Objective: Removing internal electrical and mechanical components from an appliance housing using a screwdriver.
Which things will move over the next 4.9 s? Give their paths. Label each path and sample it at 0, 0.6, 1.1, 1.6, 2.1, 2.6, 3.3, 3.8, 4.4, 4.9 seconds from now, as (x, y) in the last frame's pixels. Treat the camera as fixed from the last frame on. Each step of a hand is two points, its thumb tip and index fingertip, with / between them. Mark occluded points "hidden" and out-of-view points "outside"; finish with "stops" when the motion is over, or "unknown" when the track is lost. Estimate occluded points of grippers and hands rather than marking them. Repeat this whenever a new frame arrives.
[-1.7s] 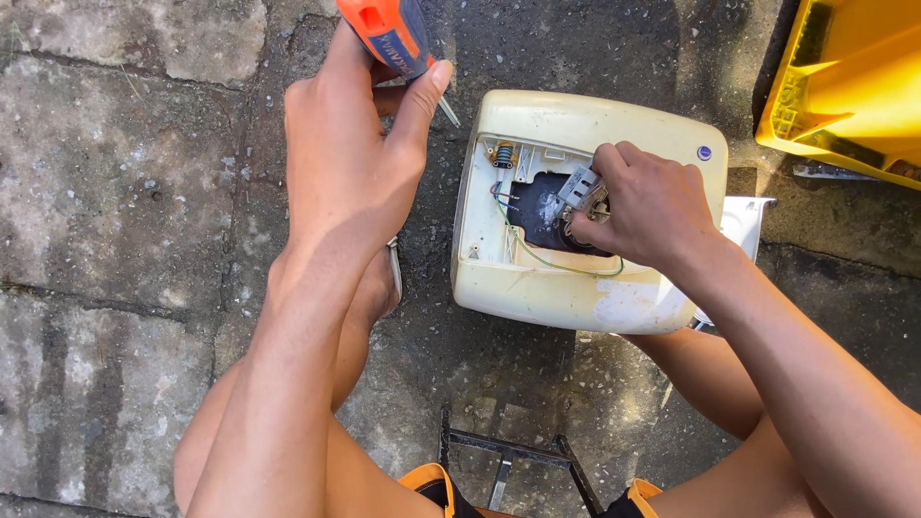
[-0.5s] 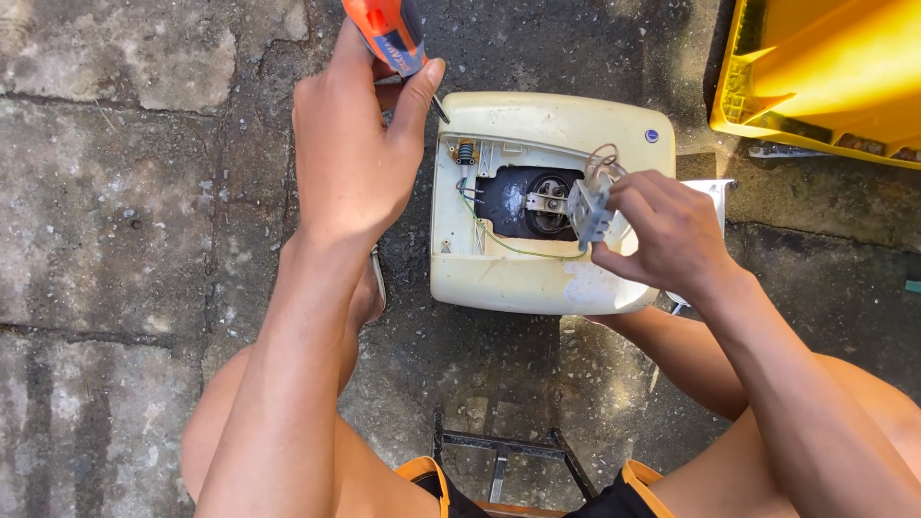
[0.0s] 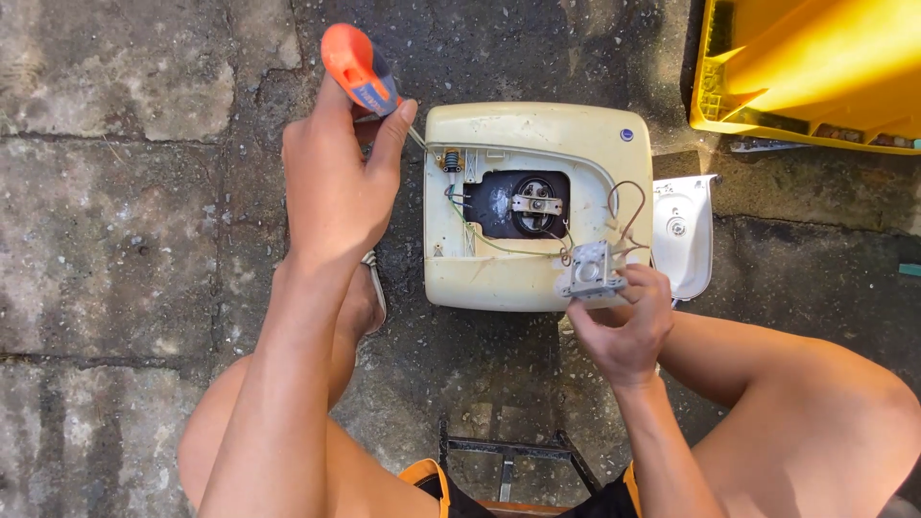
orange and blue screwdriver: (377, 95) (443, 110) (448, 215) (436, 200) (452, 209) (467, 202) (485, 218) (439, 187) (418, 128) (414, 102)
gray thermostat with attached wires: (593, 270) (578, 290) (494, 240) (477, 229) (485, 226) (493, 226) (513, 236) (524, 193) (528, 111) (536, 95)
left hand: (409, 104)/(386, 91) (470, 134)/(446, 130) (497, 259)/(463, 226) (478, 232)/(438, 214) (492, 230)/(456, 226) (502, 227)/(465, 212) (523, 244)/(488, 230) (502, 190)/(465, 193) (489, 120)/(444, 136) (487, 104)/(437, 110)
right hand: (582, 293)/(617, 291) (567, 313)/(592, 301) (501, 256)/(507, 234) (513, 271)/(529, 248) (508, 256)/(515, 244) (507, 258)/(509, 247) (541, 249)/(534, 260) (574, 205)/(561, 202) (552, 160)/(554, 157) (549, 160)/(545, 150)

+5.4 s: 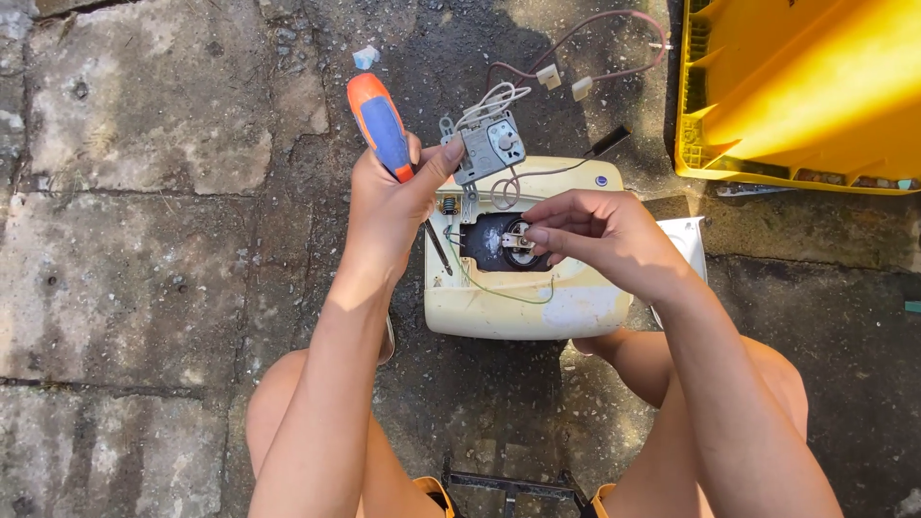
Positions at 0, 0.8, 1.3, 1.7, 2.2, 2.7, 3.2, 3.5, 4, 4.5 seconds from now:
orange and blue screwdriver: (394, 155) (448, 167) (453, 168) (452, 166) (443, 171) (457, 184) (483, 194) (461, 194) (464, 180) (376, 179)
gray thermostat with attached wires: (486, 147) (555, 158) (563, 158) (557, 152) (537, 177) (654, 147) (709, 304) (677, 296) (681, 289) (681, 289)
left hand: (453, 148)/(420, 166) (510, 163)/(473, 178) (506, 167)/(473, 173) (502, 169)/(472, 172) (498, 173)/(471, 171) (505, 187)/(480, 196) (522, 199)/(498, 207) (483, 184)/(479, 199) (476, 159)/(481, 184) (402, 168)/(381, 172)
right hand: (533, 239)/(526, 219) (564, 169)/(557, 178) (569, 167)/(568, 170) (560, 173)/(572, 165) (546, 186)/(559, 170) (651, 166)/(660, 163) (699, 306)/(697, 312) (677, 302)/(665, 304) (655, 289)/(646, 293) (791, 136)/(763, 150)

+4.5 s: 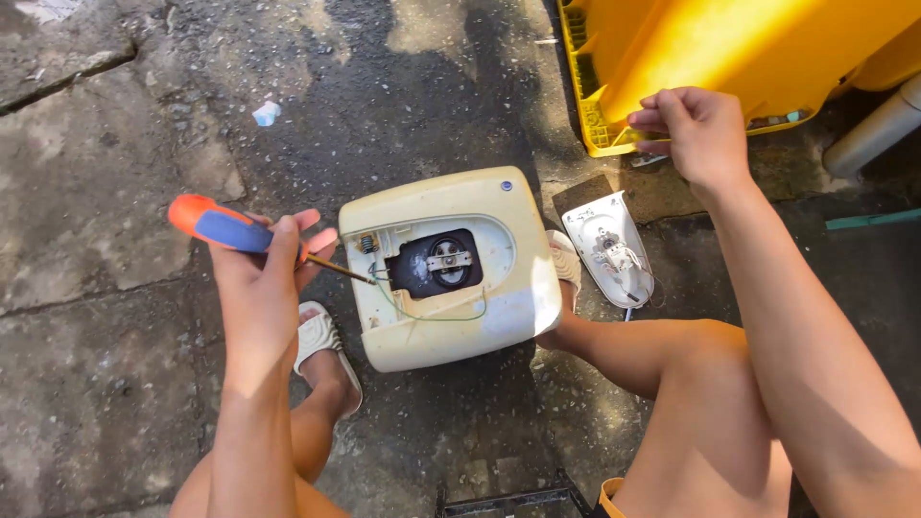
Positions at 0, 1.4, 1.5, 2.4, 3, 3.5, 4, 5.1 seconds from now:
orange and blue screwdriver: (259, 240) (519, 163) (518, 167) (432, 201) (371, 213) (377, 217) (357, 218) (358, 234)
left hand: (284, 223)/(263, 232) (523, 205)/(500, 177) (522, 208)/(498, 179) (274, 255)/(264, 238) (376, 236)/(370, 207) (378, 241)/(372, 214) (358, 255)/(345, 209) (371, 246)/(366, 227)
right hand: (653, 104)/(636, 121) (518, 148)/(516, 132) (518, 150)/(515, 135) (439, 196)/(442, 170) (368, 212)/(358, 193) (365, 224)/(398, 208) (360, 240)/(353, 229) (363, 248)/(335, 221)

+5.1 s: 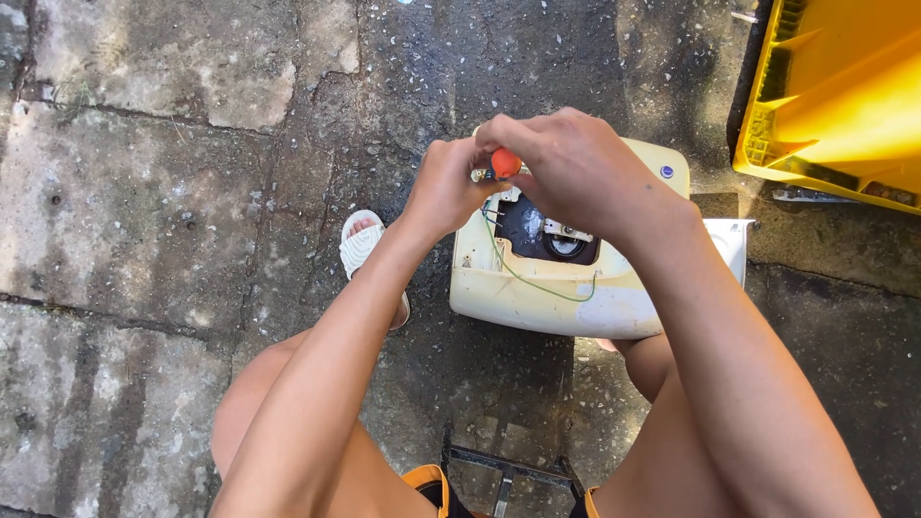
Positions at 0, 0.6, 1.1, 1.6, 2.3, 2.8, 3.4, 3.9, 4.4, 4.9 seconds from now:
orange and blue screwdriver: (501, 167) (496, 171) (500, 162) (504, 153) (497, 166) (499, 148) (509, 152) (499, 155) (502, 157) (506, 159)
left hand: (500, 184)/(506, 162) (513, 178)/(526, 132) (513, 173)/(505, 153) (511, 176)/(489, 160) (508, 178)/(499, 150) (508, 174)/(496, 152) (520, 182)/(519, 140) (513, 175)/(505, 156) (512, 184)/(507, 155) (511, 180)/(501, 161)
right hand: (507, 187)/(494, 146) (506, 175)/(506, 165) (497, 172)/(501, 149) (491, 164)/(514, 148) (501, 168)/(502, 163) (486, 153)/(522, 149) (507, 151)/(497, 130) (500, 161)/(497, 141) (502, 161)/(490, 152) (508, 171)/(498, 155)

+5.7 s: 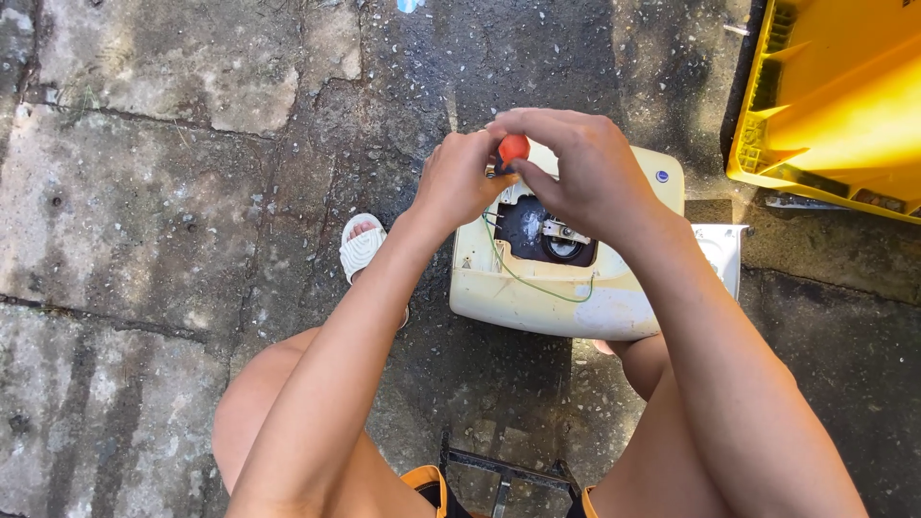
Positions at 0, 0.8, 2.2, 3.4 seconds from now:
orange and blue screwdriver: (511, 152) (516, 160) (512, 155) (439, 98)
left hand: (506, 173)/(508, 159) (512, 184)/(508, 149) (521, 179)/(507, 157) (475, 110)/(434, 120)
right hand: (514, 166)/(493, 137) (511, 171)/(502, 141) (516, 167)/(507, 119) (515, 183)/(505, 191)

